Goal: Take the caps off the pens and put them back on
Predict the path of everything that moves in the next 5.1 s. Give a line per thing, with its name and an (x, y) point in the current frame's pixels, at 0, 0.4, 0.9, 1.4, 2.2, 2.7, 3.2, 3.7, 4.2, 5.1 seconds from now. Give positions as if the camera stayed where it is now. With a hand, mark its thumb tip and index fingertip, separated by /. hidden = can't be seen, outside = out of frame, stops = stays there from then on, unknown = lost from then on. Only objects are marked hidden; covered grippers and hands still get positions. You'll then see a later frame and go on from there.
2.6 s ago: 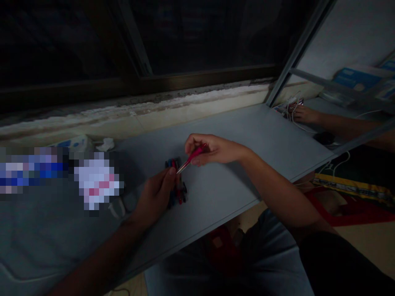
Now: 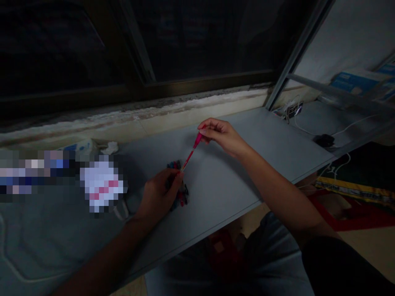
red pen with clear barrel: (187, 162) (182, 162) (185, 163) (185, 167) (185, 168) (190, 170) (188, 172) (198, 177) (200, 182) (201, 182)
left hand: (182, 174)/(182, 178) (180, 173)/(180, 175) (180, 173)/(180, 171) (181, 173)/(182, 176) (184, 179)/(183, 173) (191, 183)/(191, 185) (194, 185)/(194, 187) (200, 204)/(204, 205) (203, 207)/(207, 202) (209, 206)/(213, 206)
right hand: (198, 132)/(199, 131) (192, 147)/(192, 143) (195, 138)/(206, 153) (194, 153)/(199, 157) (188, 146)/(205, 157) (188, 145)/(204, 159) (188, 147)/(204, 159) (182, 160)/(202, 165) (179, 169)/(195, 173) (182, 172)/(199, 175)

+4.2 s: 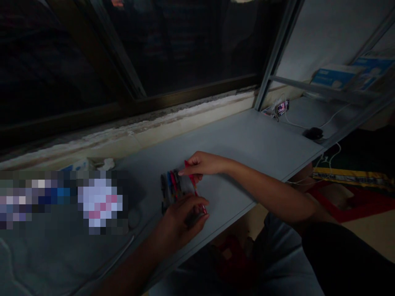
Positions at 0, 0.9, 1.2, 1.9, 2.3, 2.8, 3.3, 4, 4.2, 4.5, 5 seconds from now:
red pen with clear barrel: (196, 188) (191, 190) (190, 192) (196, 189) (197, 192) (212, 185) (228, 179) stops
black pen with clear barrel: (181, 183) (181, 183) (181, 183) (181, 183) (181, 183) (181, 183) (185, 177) (172, 167) (174, 169) (175, 173) (187, 181)
left hand: (201, 212)/(205, 207) (207, 210)/(211, 210) (202, 209)/(207, 206) (204, 210)/(208, 208) (204, 212)/(209, 205) (199, 205)/(196, 196) (195, 200)/(194, 201) (174, 181)/(172, 185) (170, 181)/(173, 188) (173, 180)/(174, 198) (186, 190)/(184, 192)
right hand: (175, 177)/(191, 179) (177, 180)/(195, 181) (174, 173)/(193, 176) (180, 174)/(197, 178) (183, 167)/(199, 173) (185, 170)/(192, 166) (174, 171)/(185, 172) (165, 148)/(182, 163) (160, 157)/(184, 168) (161, 162)/(185, 170) (195, 166)/(199, 164)

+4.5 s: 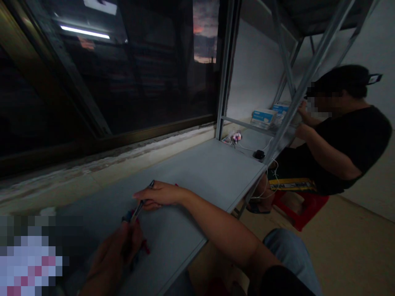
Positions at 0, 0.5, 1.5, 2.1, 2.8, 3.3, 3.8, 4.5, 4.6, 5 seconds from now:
black pen with clear barrel: (138, 209) (152, 216) (163, 225) (164, 218) (164, 219) (161, 219) (154, 215) stops
left hand: (137, 219)/(138, 241) (152, 226)/(150, 232) (155, 236)/(156, 247) (160, 235)/(161, 236) (162, 236)/(165, 232) (158, 232)/(161, 235) (152, 224)/(153, 229) stops
right hand: (124, 201)/(151, 205) (162, 199)/(167, 196) (176, 205)/(183, 198) (174, 195)/(173, 187) (171, 182)/(172, 175) (168, 189)/(169, 182) (163, 197)/(166, 191) (165, 195)/(170, 193) (167, 198)/(166, 188) (168, 195)/(166, 185)

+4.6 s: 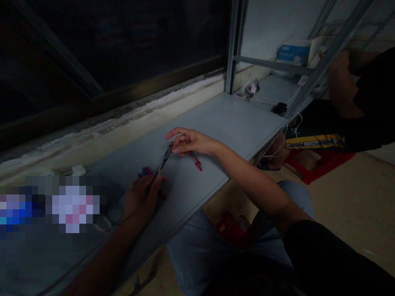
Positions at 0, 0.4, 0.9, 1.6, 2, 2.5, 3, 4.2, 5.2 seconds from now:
black pen with clear barrel: (160, 169) (161, 170) (166, 173) (176, 171) (175, 174) (177, 169) (174, 168) (173, 165) (174, 170)
left hand: (162, 177)/(166, 180) (162, 177)/(166, 181) (171, 182)/(170, 187) (181, 193)/(175, 170) (178, 197)/(185, 188) (178, 198)/(186, 191) (173, 193)/(182, 190) (171, 194)/(180, 190) (180, 194)/(186, 187)
right hand: (171, 154)/(170, 144) (172, 152)/(170, 143) (169, 150)/(184, 153) (164, 149)/(182, 151) (163, 156)/(181, 157) (165, 159)/(183, 159) (165, 154)/(181, 157) (165, 152)/(179, 156) (169, 155)/(182, 159)

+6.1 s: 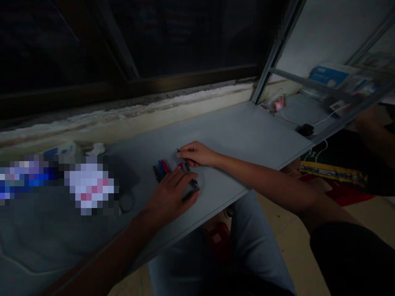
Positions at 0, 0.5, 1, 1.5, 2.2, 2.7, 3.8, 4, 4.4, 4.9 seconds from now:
red pen with clear barrel: (187, 173) (184, 160) (203, 169) stops
black pen with clear barrel: (188, 170) (195, 160) (195, 155) (195, 169) stops
red pen with clear barrel: (165, 168) (165, 168) (165, 168) (165, 168) (175, 171) (187, 163) (187, 160) (191, 156) (183, 156) (181, 160)
left hand: (196, 190)/(197, 179) (187, 185)/(189, 171) (193, 189)/(198, 183) (174, 179)/(167, 179) (181, 169)/(170, 179) (185, 170)/(181, 176) (187, 174)/(184, 174) (193, 176)/(189, 175) (181, 170)/(178, 169) (176, 169)/(176, 169)
right hand: (175, 155)/(187, 161) (186, 146)/(199, 151) (190, 145)/(201, 149) (184, 160)/(195, 157) (182, 152)/(193, 154) (172, 157)/(189, 168) (180, 141)/(201, 152) (184, 135)/(203, 147) (175, 139)/(195, 150) (179, 143)/(200, 154)

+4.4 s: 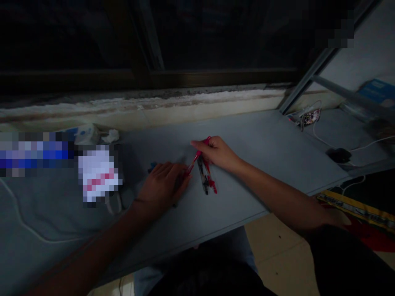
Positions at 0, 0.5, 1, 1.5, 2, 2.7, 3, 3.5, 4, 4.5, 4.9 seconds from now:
red pen with clear barrel: (194, 162) (191, 167) (189, 170) (190, 168) (195, 165) (192, 172) (192, 175) (181, 164) (187, 166) stops
left hand: (189, 176)/(186, 173) (184, 175)/(184, 175) (186, 179)/(179, 184) (185, 177)/(186, 172) (176, 181)/(191, 171) (182, 181)/(181, 175) (182, 181)/(176, 192) (173, 170)/(174, 180) (178, 172)/(180, 177) (179, 177)/(180, 176) (178, 178)/(181, 178)
right hand: (190, 142)/(208, 157) (192, 148)/(213, 164) (189, 151)/(210, 166) (191, 150)/(212, 166) (191, 147)/(210, 167) (196, 156)/(213, 168) (195, 153)/(211, 174) (193, 162)/(202, 165) (199, 163)/(200, 157) (201, 158)/(200, 161) (204, 155)/(203, 152)

